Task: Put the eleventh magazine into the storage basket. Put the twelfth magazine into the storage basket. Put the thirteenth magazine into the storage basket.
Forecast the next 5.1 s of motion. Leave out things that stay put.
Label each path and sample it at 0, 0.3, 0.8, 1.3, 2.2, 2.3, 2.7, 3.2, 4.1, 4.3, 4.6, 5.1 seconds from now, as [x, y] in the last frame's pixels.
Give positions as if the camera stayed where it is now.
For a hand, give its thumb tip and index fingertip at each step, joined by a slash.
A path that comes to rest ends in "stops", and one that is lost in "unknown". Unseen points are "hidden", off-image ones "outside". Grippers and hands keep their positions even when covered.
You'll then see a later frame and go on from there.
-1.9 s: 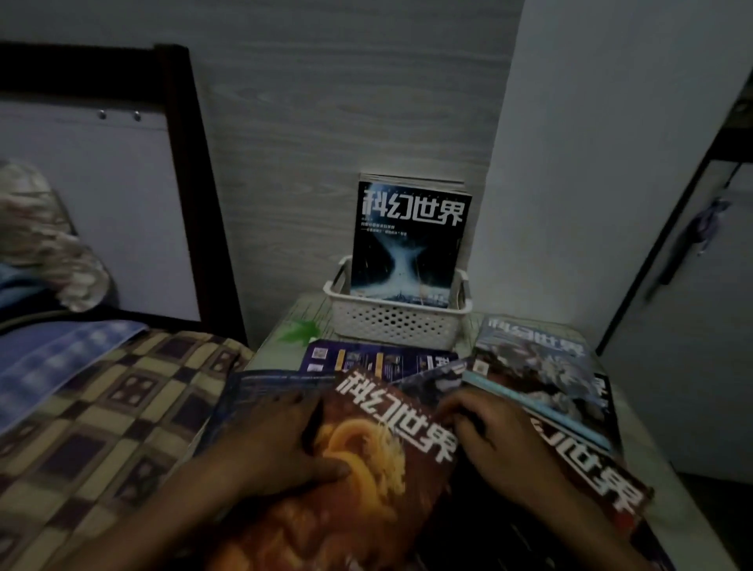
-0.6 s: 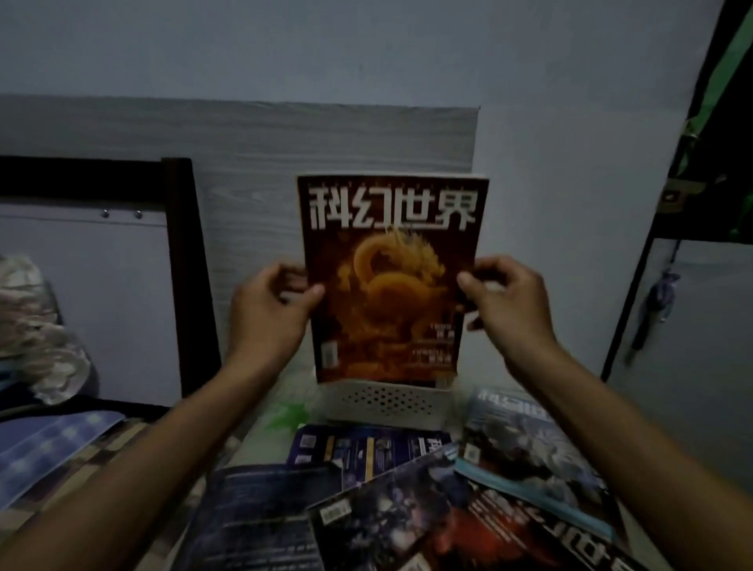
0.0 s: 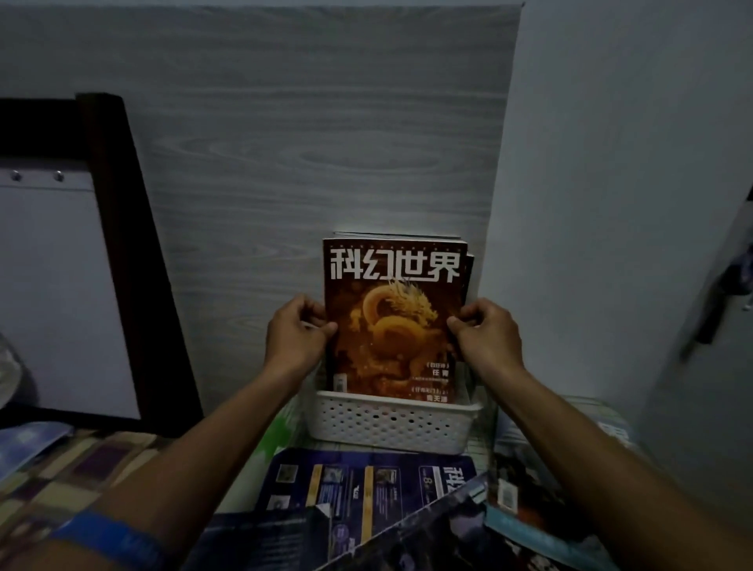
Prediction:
red and black magazine: [529, 558] [529, 558] [529, 558] outside [494, 555] [486, 563] [418, 287] [401, 322] hidden hidden hidden hidden
purple magazine with sci-fi figures: [424, 542] [424, 542] [424, 542] [424, 542] [424, 542] [424, 542] [424, 542] [424, 542] outside outside outside outside
left hand: [332, 327]/[326, 322] [352, 336]/[340, 307] [345, 365]/[310, 320] outside [353, 536]/[383, 533] [347, 539]/[375, 567] [314, 298]/[318, 274] [333, 328]/[342, 311] outside outside outside outside
right hand: [446, 315]/[452, 316] [428, 333]/[449, 312] [456, 367]/[476, 334] outside [597, 562]/[575, 539] [591, 560]/[578, 543] [507, 309]/[509, 309] [460, 337]/[459, 337] outside outside outside outside

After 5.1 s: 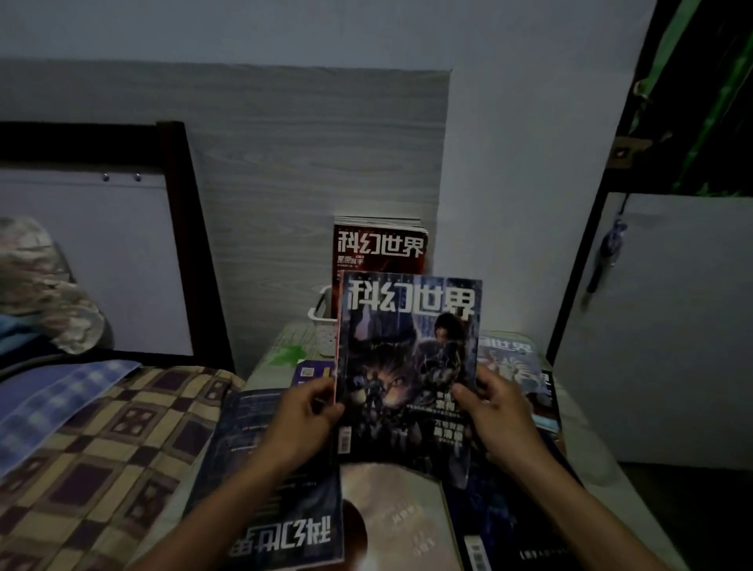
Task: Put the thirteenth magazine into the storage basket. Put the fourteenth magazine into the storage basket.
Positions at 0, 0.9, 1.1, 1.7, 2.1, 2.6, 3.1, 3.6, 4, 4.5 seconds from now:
purple magazine with sci-fi figures: [406, 374] [376, 274] [377, 279] [375, 281] [375, 281] [375, 281] hidden hidden hidden hidden
yellow landscape magazine with navy back: [277, 489] [277, 489] [277, 489] [277, 489] [274, 483] [403, 467] [389, 318] [374, 255] [374, 276] [374, 278]
brown magazine with purple back: [314, 373] [314, 373] [314, 373] [314, 373] [314, 373] [314, 373] [314, 373] [314, 373] [314, 373] [354, 387]
left hand: [341, 406]/[354, 392] [332, 293]/[336, 295] [333, 299]/[331, 305] [337, 433]/[330, 416] [262, 447]/[222, 416] [325, 446]/[340, 418] [326, 333]/[329, 310] [331, 263]/[335, 252] [328, 290]/[320, 289] [381, 434]/[379, 394]
right hand: [452, 381]/[444, 365] [413, 281]/[416, 285] [417, 291]/[420, 295] [380, 442]/[382, 444] [330, 501]/[334, 477] [445, 366]/[416, 368] [434, 318]/[434, 281] [415, 256]/[414, 247] [415, 278]/[423, 271] [414, 365]/[412, 368]

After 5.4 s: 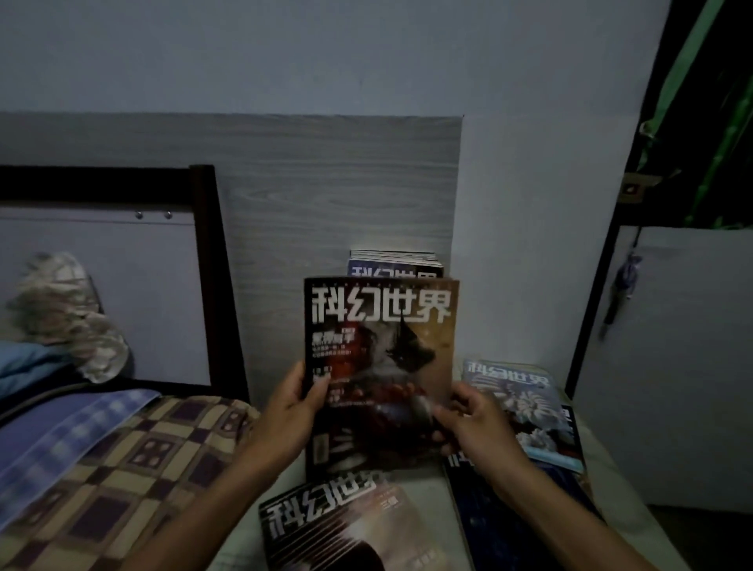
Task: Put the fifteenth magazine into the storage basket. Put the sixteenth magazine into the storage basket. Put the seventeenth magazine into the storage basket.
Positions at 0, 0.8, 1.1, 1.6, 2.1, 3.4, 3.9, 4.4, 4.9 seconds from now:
brown magazine with purple back: [380, 371] [395, 298] [393, 308] [390, 316] [390, 316] [390, 316] hidden hidden hidden
beige magazine with dark sphere: [351, 530] [351, 530] [351, 530] [356, 545] outside [386, 424] [392, 292] [391, 313] [396, 312]
left hand: [329, 374]/[340, 355] [350, 312]/[354, 304] [350, 333]/[345, 332] [330, 484]/[322, 482] [322, 489]/[313, 480] [331, 455]/[349, 434] [349, 311]/[346, 310] [350, 342]/[339, 341] [490, 444]/[473, 422]
right hand: [428, 402]/[422, 388] [434, 314]/[435, 316] [429, 329]/[432, 338] [434, 453]/[422, 454] outside/[417, 556] [447, 440]/[438, 432] [438, 301]/[436, 296] [430, 340]/[436, 337] [524, 451]/[531, 434]

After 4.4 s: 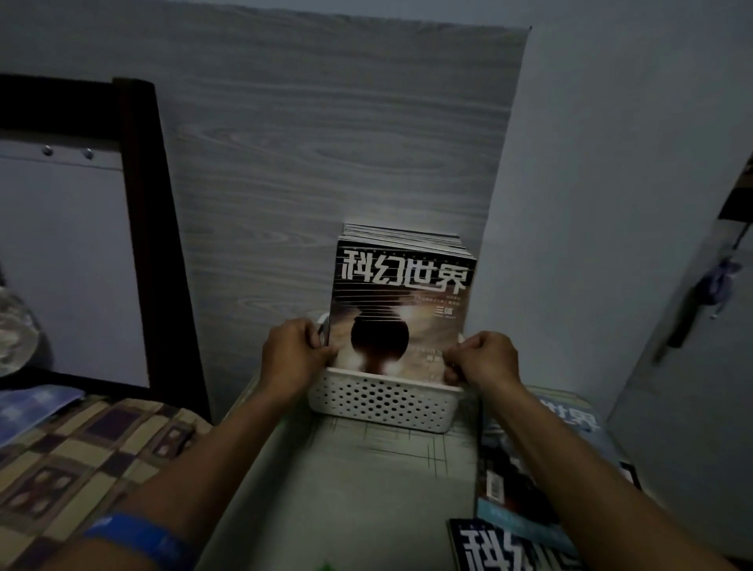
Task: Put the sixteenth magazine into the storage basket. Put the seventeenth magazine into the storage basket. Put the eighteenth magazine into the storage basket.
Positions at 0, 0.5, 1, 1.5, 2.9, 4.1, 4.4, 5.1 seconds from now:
light blue magazine with white shells: [541, 471] [549, 464] [561, 481] [456, 417] [396, 320] [396, 320] [416, 307] [458, 282]
dark blue magazine with diagonal gold structure: [506, 550] [506, 550] [506, 550] [506, 550] [506, 550] [452, 348] [409, 285] [384, 315]
left hand: [333, 353]/[317, 352] [538, 548]/[507, 496] [505, 521]/[514, 550] [346, 455]/[365, 436] [367, 409]/[363, 412] [383, 318]/[392, 283] [350, 260]/[357, 238] [357, 331]/[359, 308]
right hand: [445, 358]/[456, 357] [587, 556]/[590, 520] outside [552, 427]/[547, 453] [494, 401]/[507, 421] [524, 338]/[519, 317] [460, 276]/[459, 258] [422, 335]/[439, 289]

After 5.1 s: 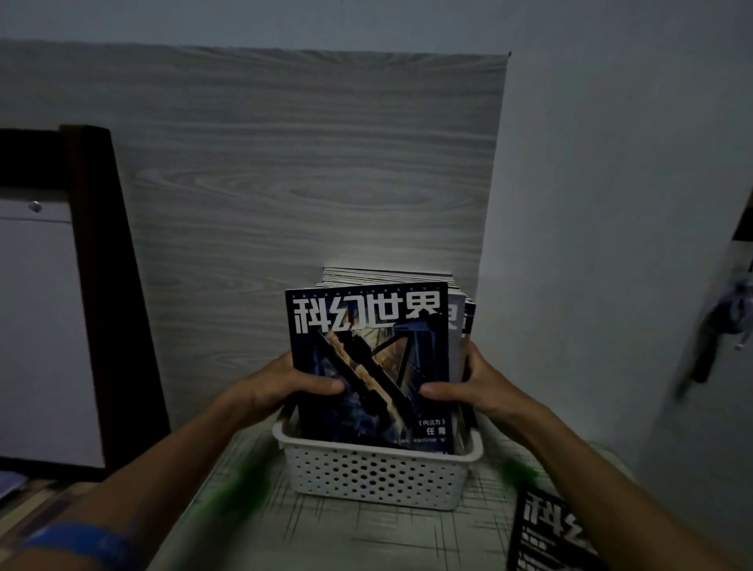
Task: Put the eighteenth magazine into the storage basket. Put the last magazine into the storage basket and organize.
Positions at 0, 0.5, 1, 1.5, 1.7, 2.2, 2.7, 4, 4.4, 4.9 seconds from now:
dark blue magazine with diagonal gold structure: [374, 371] [373, 373] [388, 378] [384, 379] [385, 379] [390, 383] [394, 397] hidden hidden hidden
dark magazine with yellow-eyed robot: [553, 536] [553, 536] [553, 536] [553, 536] [553, 536] [553, 536] outside [388, 338] [385, 371] [391, 375]
stack of magazines with black and blue front cover: [388, 273] [382, 257] [394, 265] [385, 269] [377, 270] stops
left hand: [343, 394]/[345, 361] [344, 391]/[339, 343] [339, 433]/[333, 352] [340, 440]/[333, 364] [352, 405]/[322, 319] [329, 389]/[338, 303] outside [311, 377]/[311, 379] [343, 388]/[307, 348] [363, 426]/[330, 348]
right hand: [418, 395]/[435, 334] [410, 389]/[431, 325] [408, 416]/[425, 349] [409, 403]/[433, 338] [408, 391]/[442, 322] [467, 389]/[492, 364] outside [463, 347]/[462, 346] [431, 412]/[464, 358] [429, 341]/[445, 306]

